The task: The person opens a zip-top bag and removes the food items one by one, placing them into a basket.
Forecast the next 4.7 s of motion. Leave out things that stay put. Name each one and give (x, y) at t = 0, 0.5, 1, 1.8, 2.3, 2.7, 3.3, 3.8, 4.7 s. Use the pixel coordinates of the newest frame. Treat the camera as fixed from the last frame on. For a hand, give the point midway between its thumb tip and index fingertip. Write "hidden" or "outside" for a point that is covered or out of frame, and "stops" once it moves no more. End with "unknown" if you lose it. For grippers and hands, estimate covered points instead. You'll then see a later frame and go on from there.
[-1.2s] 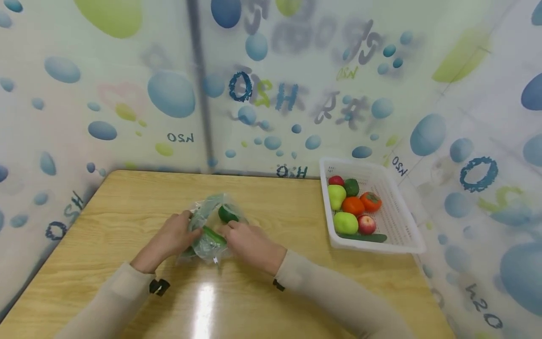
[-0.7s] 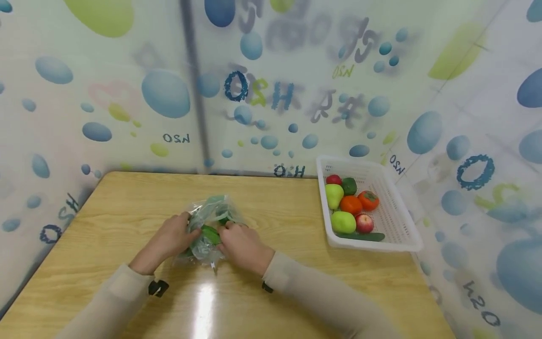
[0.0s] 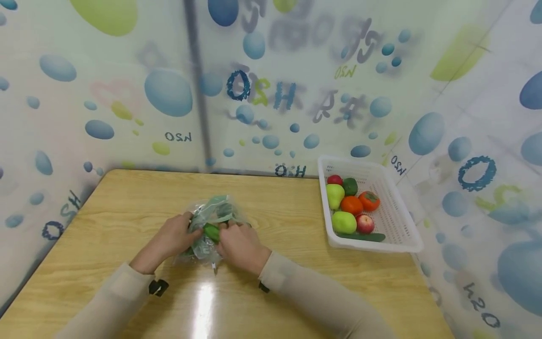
long green pepper: (213, 233) (213, 232) (217, 234) (248, 216) (307, 194) (356, 193) (383, 214) (374, 212) hidden
right hand: (217, 236) (218, 238) (227, 234) (258, 216) (309, 201) (358, 208) (385, 225) (377, 218) (354, 211)

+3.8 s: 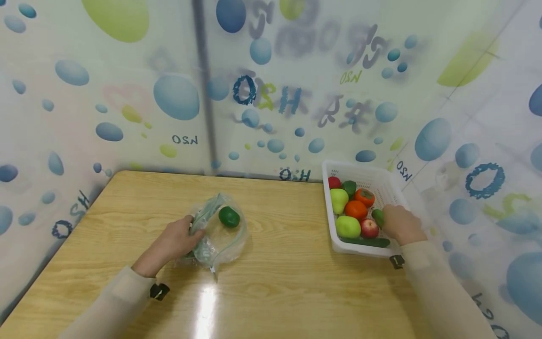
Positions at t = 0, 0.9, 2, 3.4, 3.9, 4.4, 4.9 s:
dark green lime: (229, 217) (229, 217) (229, 217) (228, 223) (227, 222) (233, 224) (263, 217)
right hand: (382, 224) (359, 216) (221, 229) (218, 221) (219, 221) (222, 223) (248, 216)

